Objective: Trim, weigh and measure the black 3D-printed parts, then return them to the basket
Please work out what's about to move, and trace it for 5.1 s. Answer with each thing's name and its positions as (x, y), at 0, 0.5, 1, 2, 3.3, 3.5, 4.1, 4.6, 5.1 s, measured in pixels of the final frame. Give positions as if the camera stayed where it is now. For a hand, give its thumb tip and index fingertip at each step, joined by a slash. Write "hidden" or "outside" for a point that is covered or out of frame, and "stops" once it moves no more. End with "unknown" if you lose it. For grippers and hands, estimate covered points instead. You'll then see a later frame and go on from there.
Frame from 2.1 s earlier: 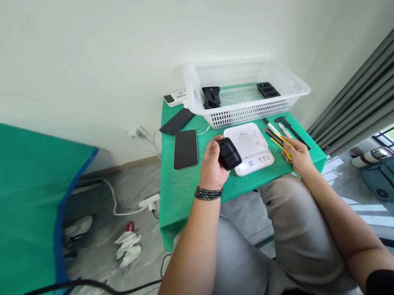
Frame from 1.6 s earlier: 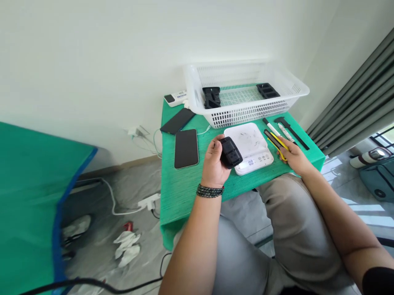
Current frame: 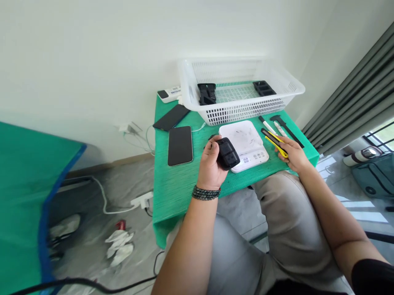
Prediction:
black 3D-printed box-shaped part: (227, 153) (227, 154) (223, 153) (215, 152) (237, 123) (239, 117) (240, 123) (231, 115) (232, 115)
yellow utility knife: (275, 143) (275, 144) (272, 145) (270, 137) stops
left hand: (216, 141)/(220, 138) (216, 141)/(220, 138) (211, 139)/(216, 137) (198, 139)/(210, 143) (237, 123)/(238, 117) (232, 118)/(237, 106) (241, 124)/(236, 118) (230, 115)/(229, 125) (227, 112)/(227, 123)
right hand: (277, 142)/(274, 137) (277, 145)/(273, 137) (273, 144)/(270, 138) (269, 142)/(269, 138) (238, 139)/(232, 118) (238, 117)/(234, 110) (241, 119)/(233, 115) (247, 113)/(239, 108) (286, 125)/(287, 121)

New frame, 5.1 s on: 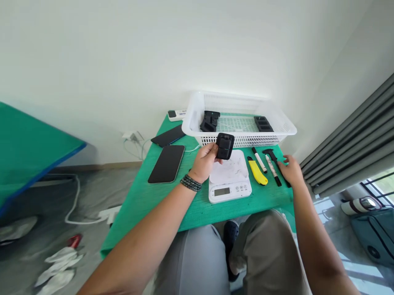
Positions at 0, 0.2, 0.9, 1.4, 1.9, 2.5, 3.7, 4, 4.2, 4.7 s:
black 3D-printed box-shaped part: (225, 146) (226, 147) (223, 147) (215, 147) (212, 143) (214, 143) (213, 144) (221, 151) stops
black caliper: (276, 164) (278, 162) (245, 143) (236, 159) (242, 148) (242, 145) (240, 148) (241, 149) (241, 149) (239, 152)
left hand: (220, 144)/(219, 152) (220, 145)/(220, 152) (221, 149)/(218, 147) (220, 159)/(216, 137) (216, 152)/(211, 143) (219, 150)/(210, 142) (214, 146)/(212, 144) (214, 143)/(220, 151) stops
right hand: (279, 161)/(281, 156) (280, 164)/(278, 157) (246, 145)/(246, 145) (235, 158)/(239, 161) (240, 150)/(246, 157) (243, 150)/(251, 155) (239, 153)/(249, 161) (239, 157)/(245, 163) (241, 157)/(244, 162) (240, 159)/(241, 165)

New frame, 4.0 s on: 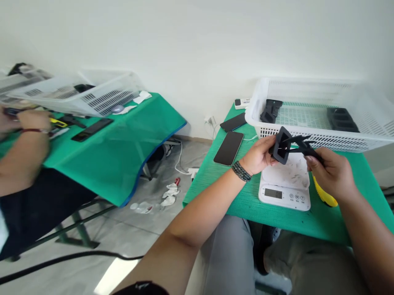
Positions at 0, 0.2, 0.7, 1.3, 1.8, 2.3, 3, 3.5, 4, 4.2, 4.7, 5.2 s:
black 3D-printed box-shaped part: (281, 145) (278, 143) (278, 143) (279, 144) (279, 143) (278, 148) (283, 157) (278, 155) (278, 154) (276, 154) (275, 156) (272, 154)
black caliper: (306, 147) (306, 147) (301, 150) (302, 150) (303, 148) (288, 177) (286, 176) (288, 176) (289, 173) (285, 176) (281, 175) (282, 174)
left hand: (277, 135)/(280, 144) (274, 131)/(279, 142) (275, 134)/(278, 144) (275, 133)/(279, 143) (274, 132)/(277, 141) (279, 139)/(284, 138) (286, 150)/(292, 147) (279, 131)/(294, 146) (274, 142)/(284, 152) (269, 140)/(276, 147) (268, 138)/(272, 147) (267, 142)/(273, 149)
right hand: (304, 157)/(309, 166) (305, 158)/(307, 165) (303, 160)/(302, 167) (304, 160)/(303, 165) (305, 156)/(305, 161) (289, 178)/(294, 187) (285, 179)/(302, 187) (285, 178)/(303, 186) (291, 171)/(299, 184) (289, 179)/(293, 186) (284, 176)/(293, 189) (286, 175)/(293, 187)

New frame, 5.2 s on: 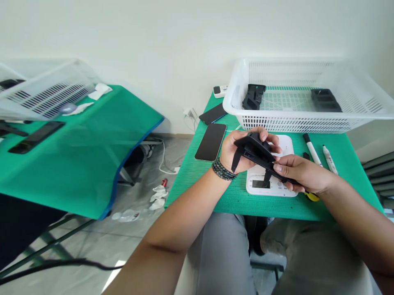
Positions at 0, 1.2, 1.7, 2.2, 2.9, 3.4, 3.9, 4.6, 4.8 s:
black 3D-printed box-shaped part: (255, 145) (253, 142) (254, 143) (254, 144) (254, 143) (251, 135) (251, 128) (255, 128) (255, 126)
black caliper: (268, 165) (261, 165) (262, 165) (263, 166) (264, 166) (278, 145) (285, 136) stops
left hand: (249, 131)/(257, 139) (243, 120)/(252, 135) (244, 119)/(253, 134) (246, 122)/(254, 136) (246, 119)/(256, 133) (242, 116)/(256, 121) (230, 110)/(254, 113) (236, 111)/(264, 116) (234, 111)/(265, 114)
right hand: (272, 166)/(281, 177) (269, 168)/(276, 178) (267, 170)/(279, 179) (267, 171)/(280, 178) (269, 169)/(277, 179) (286, 157)/(289, 169) (290, 147)/(284, 146) (289, 144)/(283, 146) (290, 145)/(281, 142)

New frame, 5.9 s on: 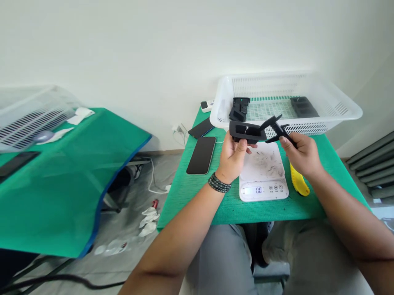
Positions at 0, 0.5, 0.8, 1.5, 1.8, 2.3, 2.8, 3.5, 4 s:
black 3D-printed box-shaped part: (246, 132) (252, 134) (252, 133) (238, 143) (241, 148) (241, 145) (243, 146) (281, 193) (299, 238)
black caliper: (278, 130) (272, 140) (271, 142) (276, 135) (271, 148) (278, 128) (321, 139) (333, 165) (333, 165)
left hand: (247, 139)/(246, 133) (256, 147)/(246, 128) (256, 144)/(246, 129) (235, 132)/(243, 142) (243, 135)/(248, 147) (240, 132)/(245, 142) (241, 129)/(246, 140) (286, 197)/(280, 183) (255, 222)/(255, 214)
right hand: (279, 138)/(295, 151) (274, 147)/(278, 155) (272, 148)/(277, 156) (277, 143)/(286, 153) (273, 150)/(275, 155) (285, 135)/(277, 132) (319, 144)/(318, 145) (319, 188)/(302, 187) (315, 222)/(298, 217)

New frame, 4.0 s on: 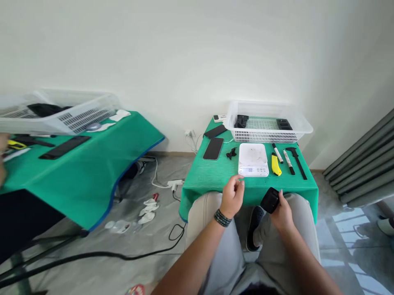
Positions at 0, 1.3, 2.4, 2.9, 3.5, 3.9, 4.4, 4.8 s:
black 3D-printed box-shaped part: (270, 200) (255, 152) (243, 159) (235, 161) (244, 162) (247, 166) (252, 166) (262, 154)
small black 3D-printed piece: (231, 153) (245, 158) (239, 156) (230, 153) (239, 156) (243, 159) (246, 156) (256, 168)
left hand: (244, 181)/(244, 180) (247, 157)/(247, 153) (238, 152)/(238, 155) (226, 144)/(224, 152) (240, 151)/(235, 154) (245, 151)/(241, 165) (248, 152)/(244, 165) (254, 165)/(250, 174)
right hand: (279, 188)/(271, 190) (266, 144)/(255, 146) (236, 161)/(237, 165) (235, 166)/(235, 167) (246, 153)/(247, 167) (249, 153)/(247, 167) (255, 151)/(249, 161) (270, 144)/(262, 150)

